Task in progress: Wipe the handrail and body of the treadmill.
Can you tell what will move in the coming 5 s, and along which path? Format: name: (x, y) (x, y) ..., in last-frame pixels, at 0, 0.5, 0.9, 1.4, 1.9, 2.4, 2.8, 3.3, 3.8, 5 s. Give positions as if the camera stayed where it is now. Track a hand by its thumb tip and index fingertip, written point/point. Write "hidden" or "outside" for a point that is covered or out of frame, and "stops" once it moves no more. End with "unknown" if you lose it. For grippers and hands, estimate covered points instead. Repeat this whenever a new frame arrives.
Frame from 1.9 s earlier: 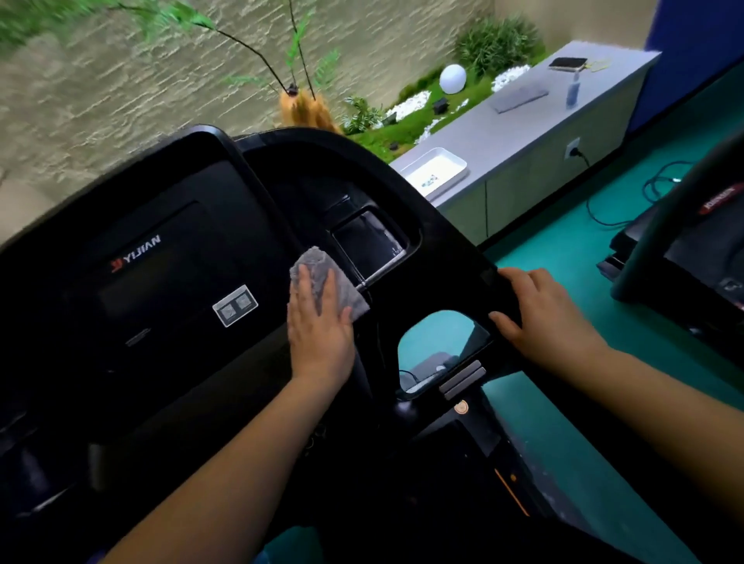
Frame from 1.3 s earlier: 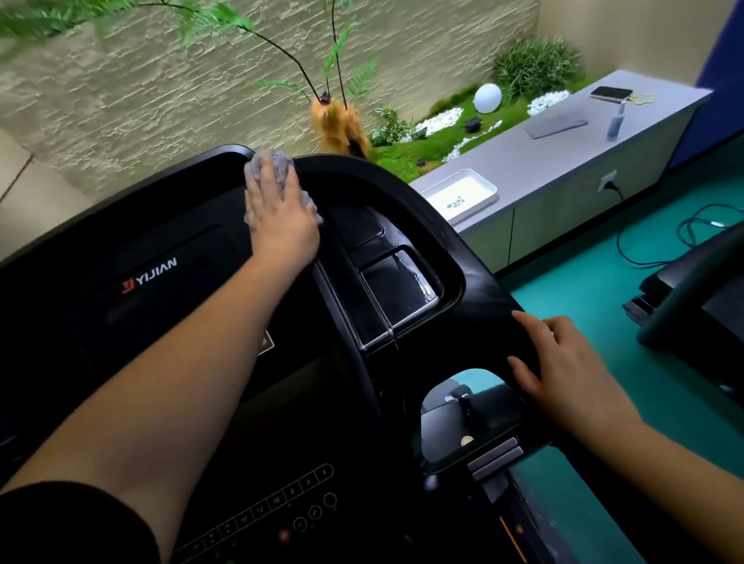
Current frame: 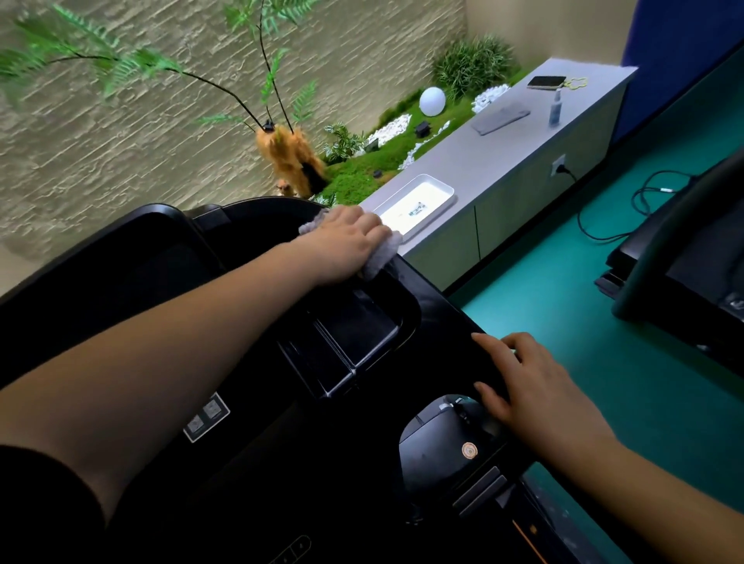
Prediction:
gray cleaning cloth: (370, 248) (408, 278) (470, 319) (279, 196) (317, 252) (289, 245) (306, 303) (323, 262) (393, 315) (374, 337)
left hand: (369, 243)/(387, 223) (398, 300)/(424, 251) (478, 338)/(472, 301) (299, 211)/(272, 189) (332, 271)/(317, 254) (289, 265)/(274, 249) (300, 320)/(288, 313) (341, 295)/(335, 283) (382, 326)/(394, 318) (381, 347)/(385, 341)
right hand: (475, 392)/(474, 339) (475, 390)/(490, 340) (478, 391)/(495, 351) stops

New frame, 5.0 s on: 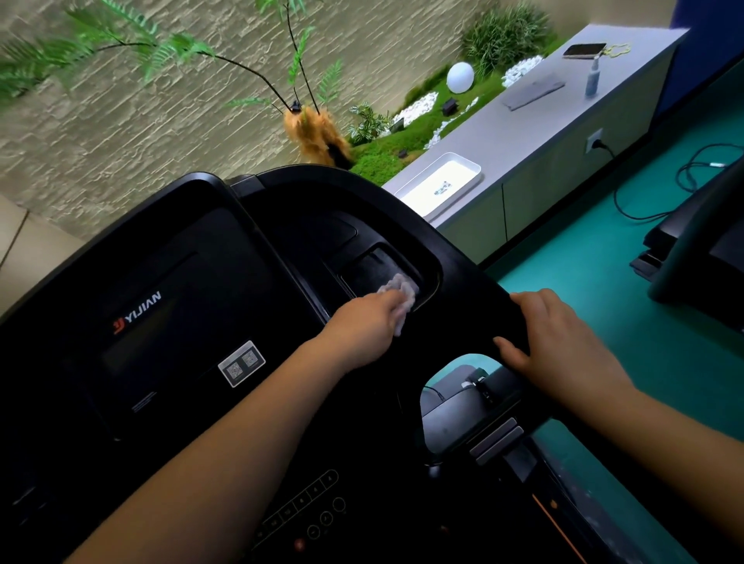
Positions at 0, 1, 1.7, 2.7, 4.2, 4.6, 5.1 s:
gray cleaning cloth: (398, 297) (364, 328) (387, 315) (360, 306) (344, 326) (340, 315) (301, 261)
left hand: (404, 305)/(408, 301) (370, 321)/(366, 319) (391, 326)/(393, 300) (362, 310)/(365, 289) (351, 312)/(358, 309) (341, 321)/(353, 323) (308, 274)/(303, 271)

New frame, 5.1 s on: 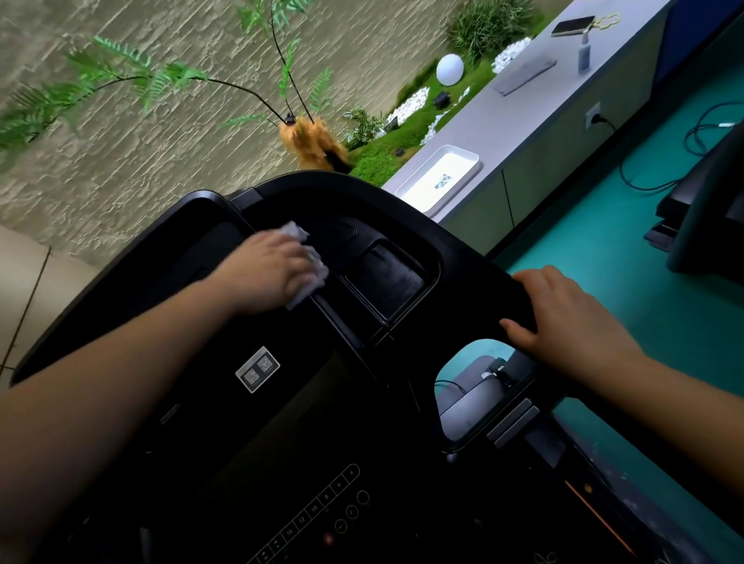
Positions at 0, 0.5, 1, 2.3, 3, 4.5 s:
gray cleaning cloth: (305, 265) (336, 301) (245, 189) (523, 295) (360, 350) (494, 395)
left hand: (312, 276)/(308, 275) (353, 317)/(344, 317) (271, 198)/(261, 181) (584, 333)/(585, 318) (380, 374)/(373, 353) (566, 412)/(519, 368)
right hand: (500, 325)/(514, 285) (499, 326)/(512, 286) (501, 329)/(514, 288) (640, 449)/(666, 400) (642, 444)/(669, 408) (643, 441)/(677, 411)

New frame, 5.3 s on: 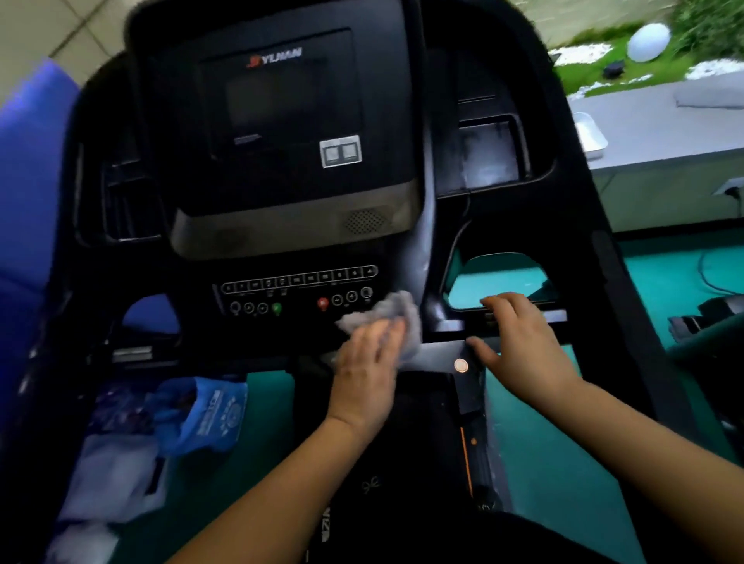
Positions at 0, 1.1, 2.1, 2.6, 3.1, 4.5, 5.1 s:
gray cleaning cloth: (386, 322) (199, 333) (161, 264) (145, 245) (59, 232) (76, 175) (69, 206)
left hand: (390, 360)/(395, 321) (233, 338)/(197, 320) (189, 273)/(155, 257) (169, 257)/(146, 237) (83, 240)/(46, 227) (81, 182)/(64, 172) (67, 207)/(56, 198)
right hand: (473, 345)/(488, 308) (354, 316)/(352, 274) (301, 269)/(314, 238) (226, 253)/(229, 226) (218, 247)/(226, 225) stops

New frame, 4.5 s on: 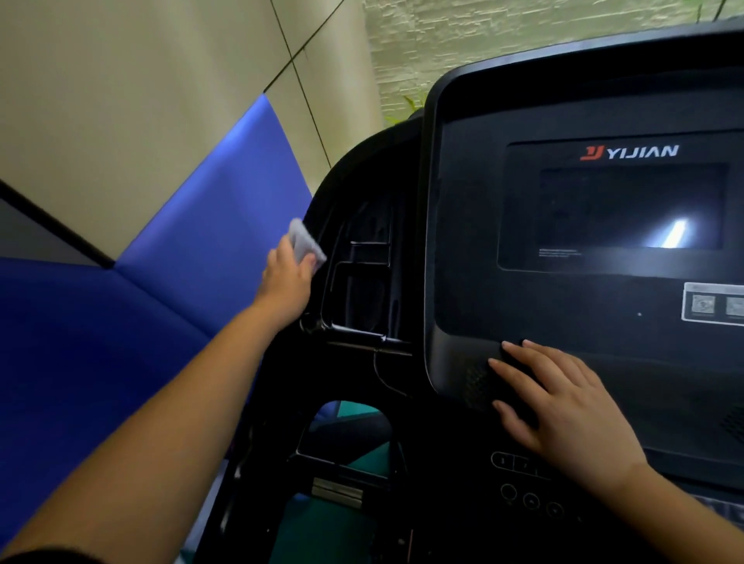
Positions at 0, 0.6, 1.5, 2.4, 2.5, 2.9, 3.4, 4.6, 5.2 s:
gray cleaning cloth: (305, 244) (293, 280) (366, 322) (382, 219) (385, 194) (384, 206) (371, 211) (391, 311) (375, 317)
left hand: (312, 254)/(291, 236) (294, 284)/(279, 266) (366, 329)/(373, 302) (399, 248)/(406, 213) (400, 218)/(407, 184) (397, 230)/(404, 202) (386, 227)/(384, 195) (381, 325)/(394, 311) (378, 328)/(386, 315)
right hand: (500, 402)/(499, 363) (502, 400)/(500, 362) (502, 401)/(500, 363) (502, 399)/(501, 364) (501, 399)/(500, 364) (501, 399)/(500, 364) (502, 401)/(501, 365) (502, 401)/(501, 364) (502, 400)/(512, 372)

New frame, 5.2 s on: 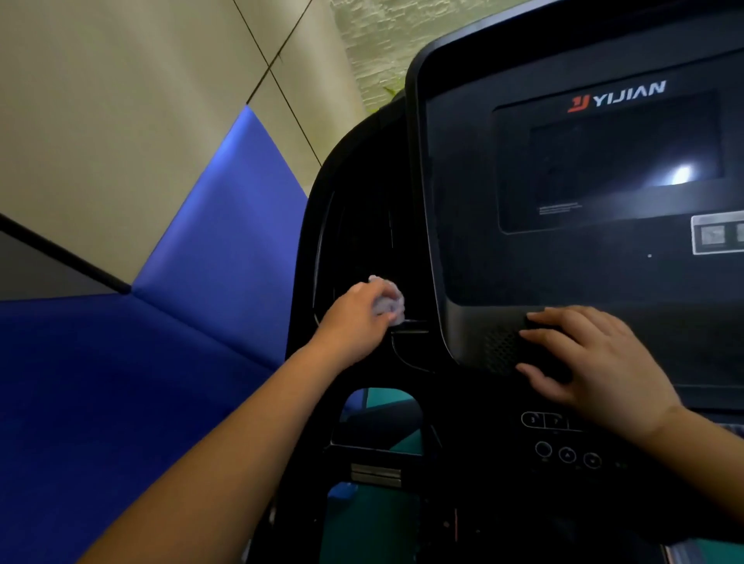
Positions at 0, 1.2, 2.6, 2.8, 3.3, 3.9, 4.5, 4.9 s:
gray cleaning cloth: (387, 301) (406, 320) (349, 282) (348, 289) (348, 259) (408, 313) (342, 236) (380, 235)
left hand: (392, 311)/(398, 297) (410, 315)/(416, 300) (342, 290)/(339, 276) (345, 312)/(338, 289) (341, 267)/(335, 256) (406, 311)/(400, 307) (339, 265)/(336, 240) (378, 263)/(380, 242)

